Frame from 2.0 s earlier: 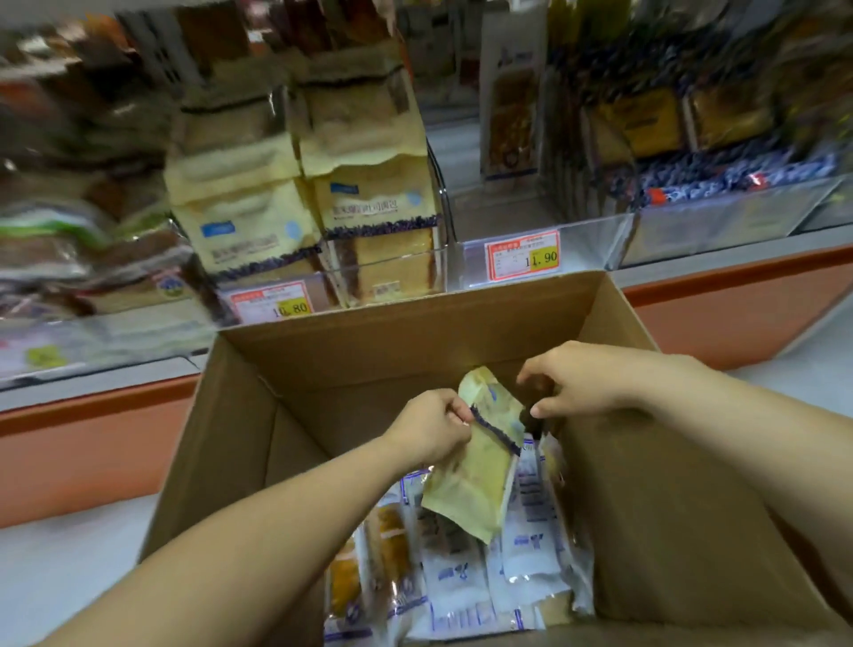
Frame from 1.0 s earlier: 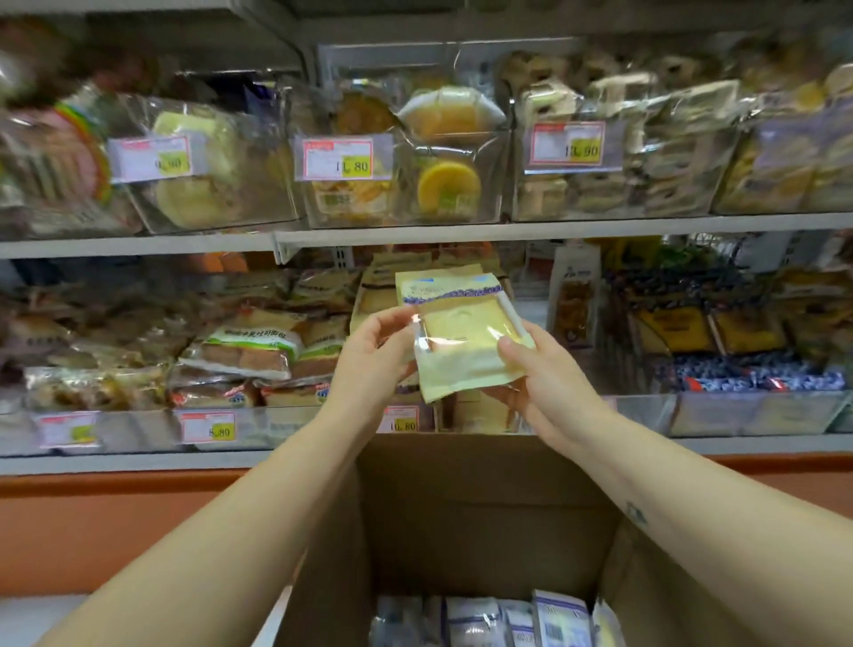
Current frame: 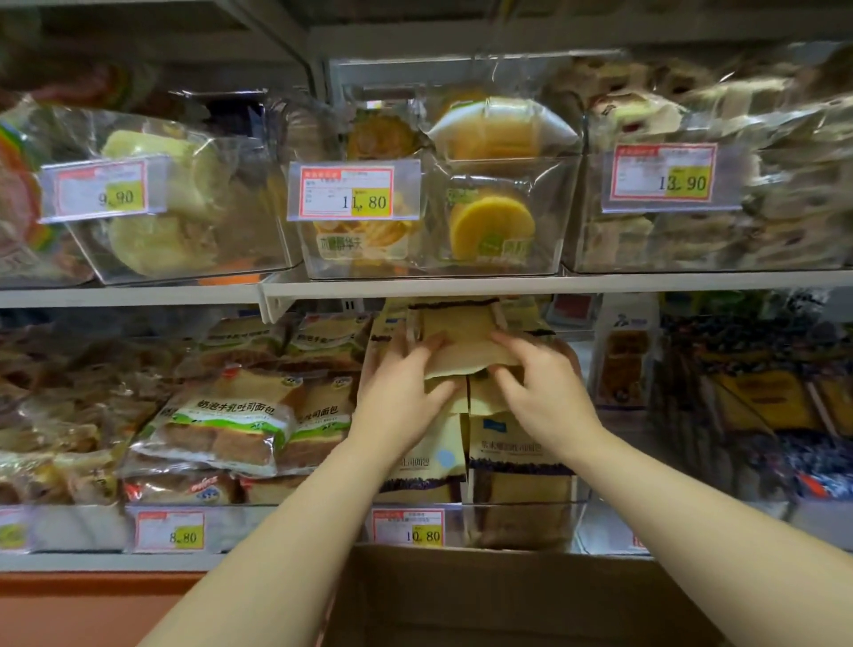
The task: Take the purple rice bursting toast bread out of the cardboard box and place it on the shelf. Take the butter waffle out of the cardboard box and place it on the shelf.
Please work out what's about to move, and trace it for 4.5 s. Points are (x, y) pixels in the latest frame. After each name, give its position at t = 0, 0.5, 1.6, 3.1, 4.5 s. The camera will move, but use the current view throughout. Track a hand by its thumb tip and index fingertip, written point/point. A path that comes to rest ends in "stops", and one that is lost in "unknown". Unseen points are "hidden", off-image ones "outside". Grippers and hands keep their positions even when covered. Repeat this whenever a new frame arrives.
yellow purple rice toast bread pack: (460, 336) (438, 330) (411, 327) stops
white and blue pastry packet: outside outside outside outside (724, 447)
left hand: (456, 372)/(447, 326) (414, 343)/(413, 322) outside outside (720, 492)/(670, 424)
right hand: (492, 359)/(487, 322) (470, 349)/(465, 317) outside outside/(635, 614) (777, 534)/(772, 458)

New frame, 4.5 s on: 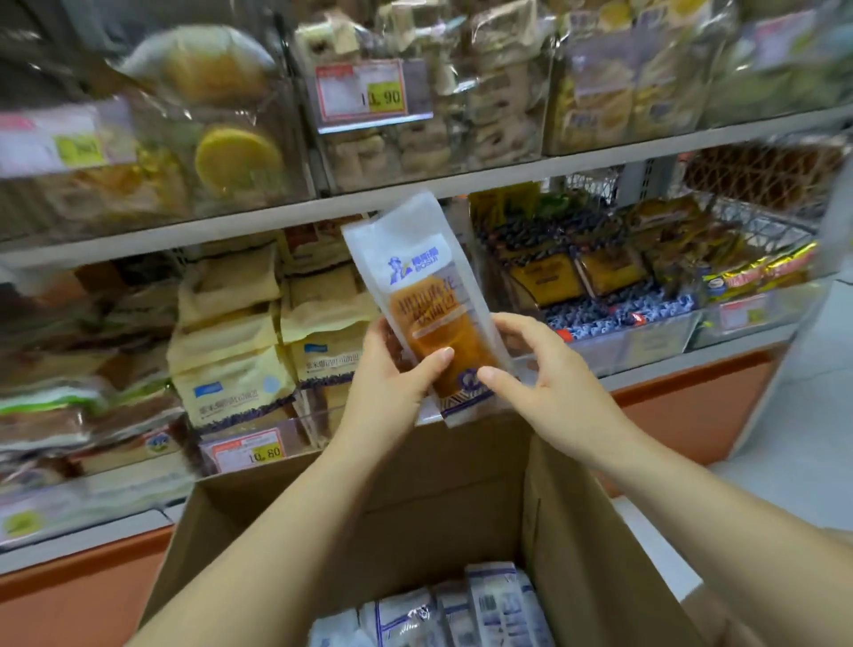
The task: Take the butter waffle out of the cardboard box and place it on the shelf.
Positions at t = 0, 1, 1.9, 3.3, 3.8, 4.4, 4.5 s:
white and blue pastry packet: (426, 310) (459, 268) (450, 285) (450, 285) (450, 285) hidden hidden
white and blue pastry packet: outside outside outside outside (309, 617) (276, 441) (289, 442)
white and blue pastry packet: (496, 640) (496, 640) (496, 640) (475, 614) (451, 517) (450, 295) (450, 306)
left hand: (448, 346)/(416, 305) (469, 296)/(430, 268) (363, 570)/(360, 551) (380, 627)/(389, 583) (340, 526)/(354, 467) (299, 359)/(306, 299) (314, 362)/(313, 303)
right hand: (477, 364)/(480, 313) (530, 313)/(519, 289) (447, 561)/(447, 531) (437, 596)/(442, 565) (419, 471)/(425, 399) (475, 301)/(467, 240) (478, 320)/(465, 270)

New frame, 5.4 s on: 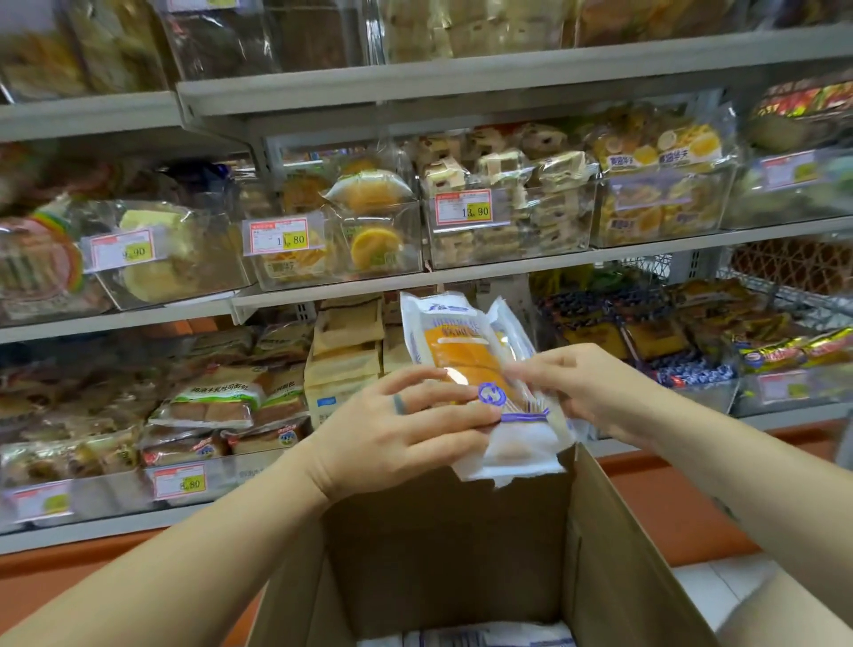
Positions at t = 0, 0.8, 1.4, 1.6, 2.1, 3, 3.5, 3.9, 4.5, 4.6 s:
white and blue pastry packet: (522, 380) (528, 324) (533, 340) (534, 309) (521, 340) (522, 328) hidden hidden hidden hidden
white and blue pastry packet: (473, 380) (479, 361) (528, 330) (528, 324) (524, 356) (527, 346) (517, 372) stops
left hand: (467, 433)/(486, 426) (471, 397)/(475, 386) (517, 354)/(512, 327) (520, 346)/(513, 320) (535, 366)/(521, 359) (528, 363)/(515, 337) (426, 524)/(434, 507) (391, 621)/(388, 615) outside outside
right hand: (506, 369)/(494, 393) (508, 396)/(522, 398) (536, 359)/(552, 328) (542, 346)/(550, 316) (552, 352)/(544, 326) (547, 367)/(538, 356) (466, 537)/(453, 522) (489, 615)/(492, 604) outside/(502, 627) outside/(500, 630)

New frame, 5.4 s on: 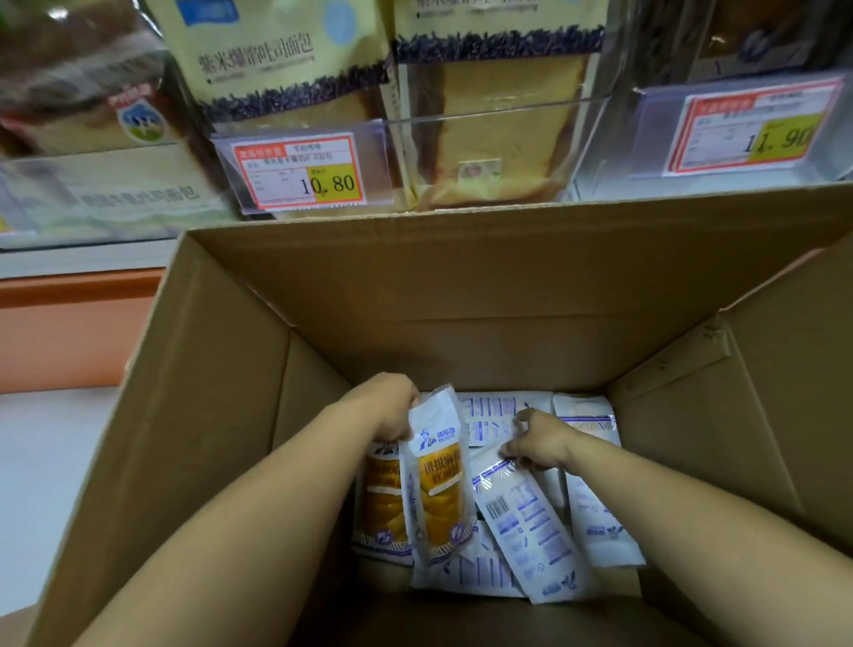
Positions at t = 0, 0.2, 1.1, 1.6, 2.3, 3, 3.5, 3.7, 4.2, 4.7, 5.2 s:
pair of white and blue pastry packets: (420, 480) (425, 480) (412, 482) hidden hidden hidden hidden hidden hidden outside outside
white and blue pastry packet: (529, 523) (528, 525) (564, 447) hidden hidden hidden hidden hidden outside outside outside
left hand: (410, 431)/(413, 422) (412, 429)/(414, 423) (411, 410)/(413, 397) (455, 334)/(433, 352) unknown
right hand: (504, 455)/(515, 431) (495, 459)/(515, 437) (530, 388)/(524, 383) outside unknown

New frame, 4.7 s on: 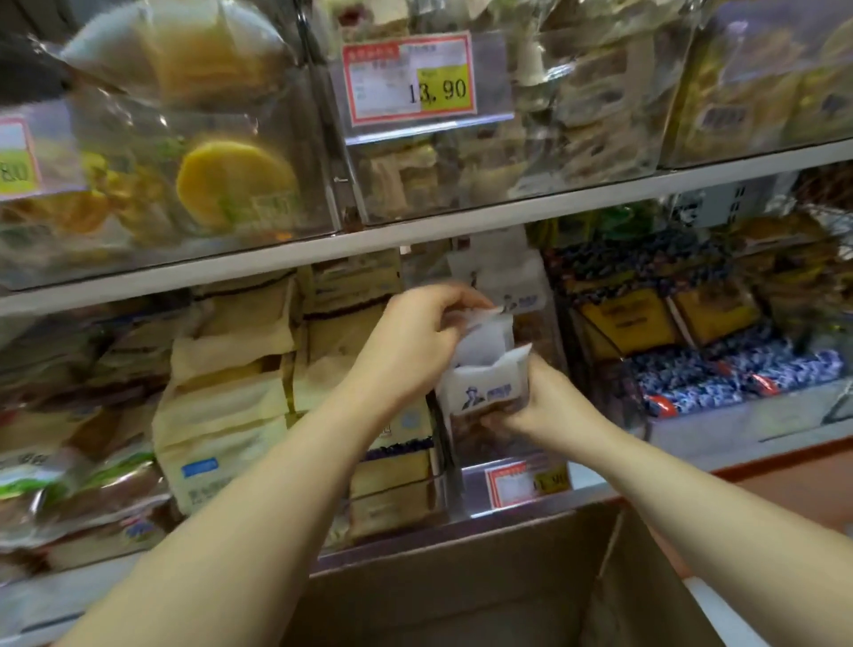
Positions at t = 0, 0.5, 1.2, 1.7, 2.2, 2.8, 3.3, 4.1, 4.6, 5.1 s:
pair of white and blue pastry packets: (477, 347) (440, 285) hidden hidden hidden hidden hidden hidden hidden hidden
white and blue pastry packet: (485, 404) (462, 355) stops
left hand: (460, 320)/(492, 301) (421, 370)/(449, 352) (404, 582)/(428, 557) outside outside outside outside outside outside outside
right hand: (477, 417)/(483, 363) (476, 405)/(472, 386) (471, 521)/(461, 518) outside outside outside outside outside outside outside

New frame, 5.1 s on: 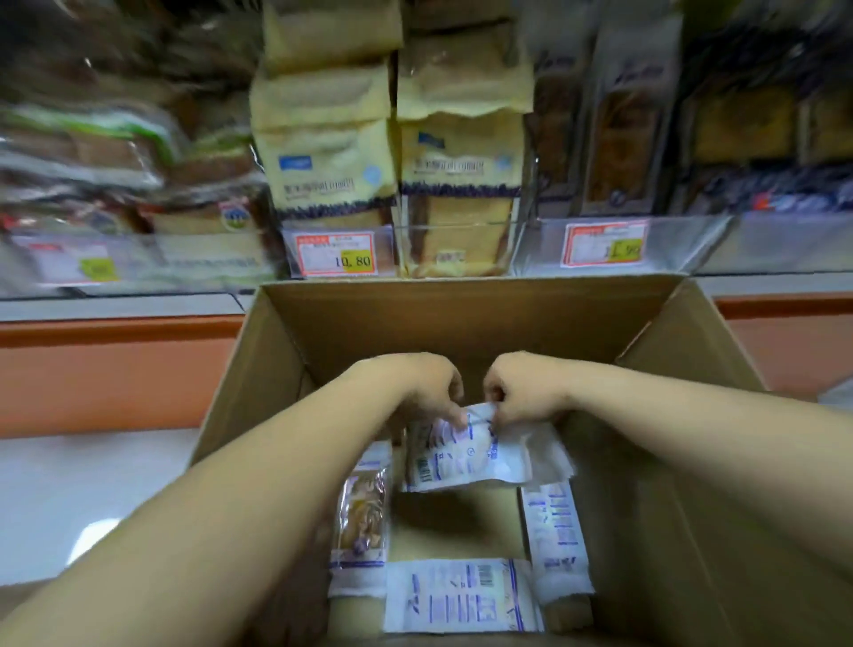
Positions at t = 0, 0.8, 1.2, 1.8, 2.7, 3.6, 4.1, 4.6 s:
white and blue pastry packet: (536, 454) outside (734, 26) (622, 57) (576, 17) hidden hidden hidden
white and blue pastry packet: (467, 448) outside (722, 111) (585, 156) (555, 148) (583, 157) hidden hidden
white and blue pastry packet: (361, 518) (361, 518) (361, 518) (361, 518) (361, 518) (361, 518) (369, 514) (409, 515)
white and blue pastry packet: (554, 527) (554, 527) (554, 527) (554, 527) (554, 527) (554, 527) (541, 499) (496, 498)
left hand: (469, 421)/(460, 400) outside (727, 130)/outside (586, 119)/(608, 57) (553, 152)/(565, 134) (412, 414)/(423, 406) (382, 470)/(373, 452) (407, 510)/(392, 489)
right hand: (485, 425)/(491, 419) outside (816, 16)/(791, 19) (594, 173)/(624, 104) (577, 153)/(575, 141) (497, 437)/(498, 427) (512, 491)/(540, 456) (499, 511)/(512, 475)

